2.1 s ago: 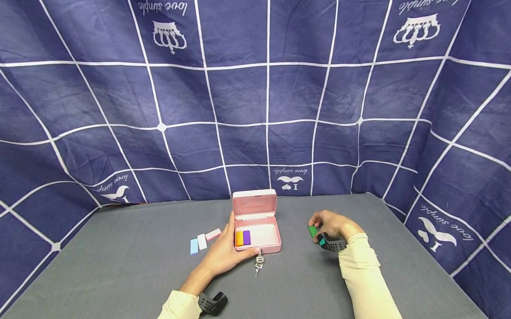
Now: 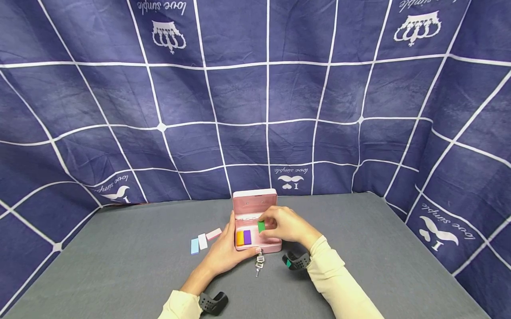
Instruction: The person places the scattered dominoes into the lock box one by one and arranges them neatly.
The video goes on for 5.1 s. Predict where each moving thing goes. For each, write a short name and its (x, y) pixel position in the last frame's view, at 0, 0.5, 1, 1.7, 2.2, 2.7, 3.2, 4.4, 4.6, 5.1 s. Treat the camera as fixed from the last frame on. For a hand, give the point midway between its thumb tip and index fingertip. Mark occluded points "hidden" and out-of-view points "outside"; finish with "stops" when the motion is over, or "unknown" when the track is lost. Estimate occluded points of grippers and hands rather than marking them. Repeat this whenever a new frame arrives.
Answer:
green domino: (261, 227) (255, 235) stops
pink domino: (213, 234) (213, 234) (213, 234) (213, 234) (213, 234) (213, 234) (213, 234) (217, 237) (219, 238) (222, 227)
left hand: (242, 231) (241, 231) (242, 231) (242, 231) (239, 230) (218, 226) (204, 230) (211, 243) (214, 243) (217, 231)
right hand: (257, 231) (251, 242) (249, 242) (251, 232) (258, 231) stops

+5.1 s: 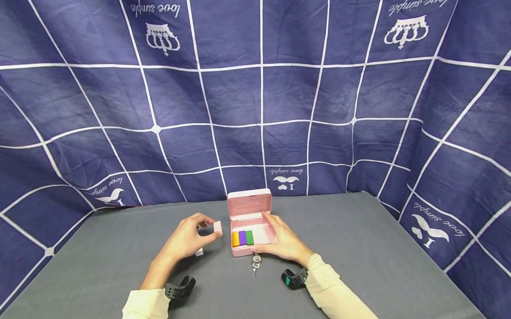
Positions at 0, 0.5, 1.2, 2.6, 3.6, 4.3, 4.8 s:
pink domino: (217, 228) (232, 225) (256, 224) (267, 232) stops
left hand: (213, 232) (228, 230) (252, 229) (261, 241) (254, 226) (221, 232) (200, 240)

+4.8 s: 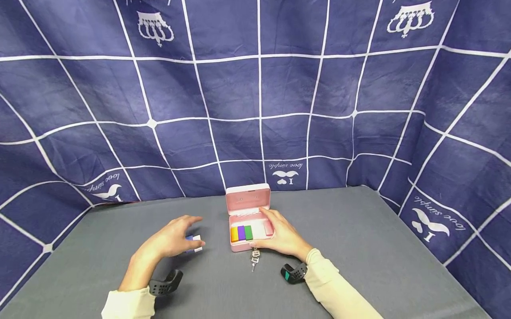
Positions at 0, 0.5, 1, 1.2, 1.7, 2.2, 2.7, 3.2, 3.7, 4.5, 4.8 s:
light blue domino: (189, 240) (188, 244) (188, 241) (188, 240) (190, 229) (203, 223) (224, 223) (245, 224) (259, 227) (262, 229) (262, 229)
left hand: (198, 236) (181, 249) (181, 247) (181, 245) (186, 234) (199, 226) (219, 227) (240, 227) (255, 228) (257, 236) (256, 233)

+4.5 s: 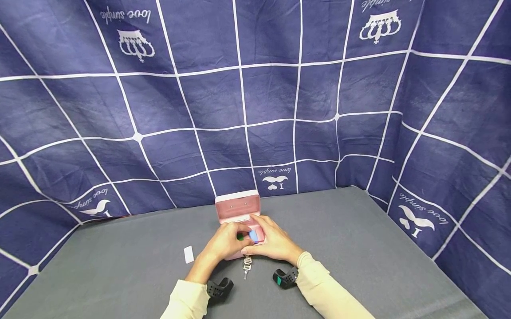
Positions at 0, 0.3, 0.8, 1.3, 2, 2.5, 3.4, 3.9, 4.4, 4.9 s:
white domino: (188, 254) (188, 254) (188, 254) (188, 254) (188, 254) (188, 254) (187, 251) (192, 242) (204, 228) (216, 222)
left hand: (248, 243) (247, 240) (247, 242) (244, 235) (213, 244) (193, 256) (184, 257) (189, 251) (202, 231) (213, 227)

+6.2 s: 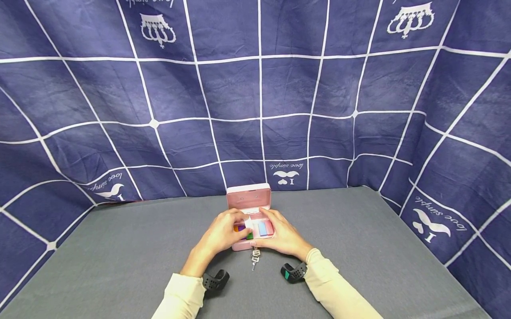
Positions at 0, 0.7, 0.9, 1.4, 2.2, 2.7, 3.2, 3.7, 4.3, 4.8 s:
left hand: (246, 228) (251, 232) stops

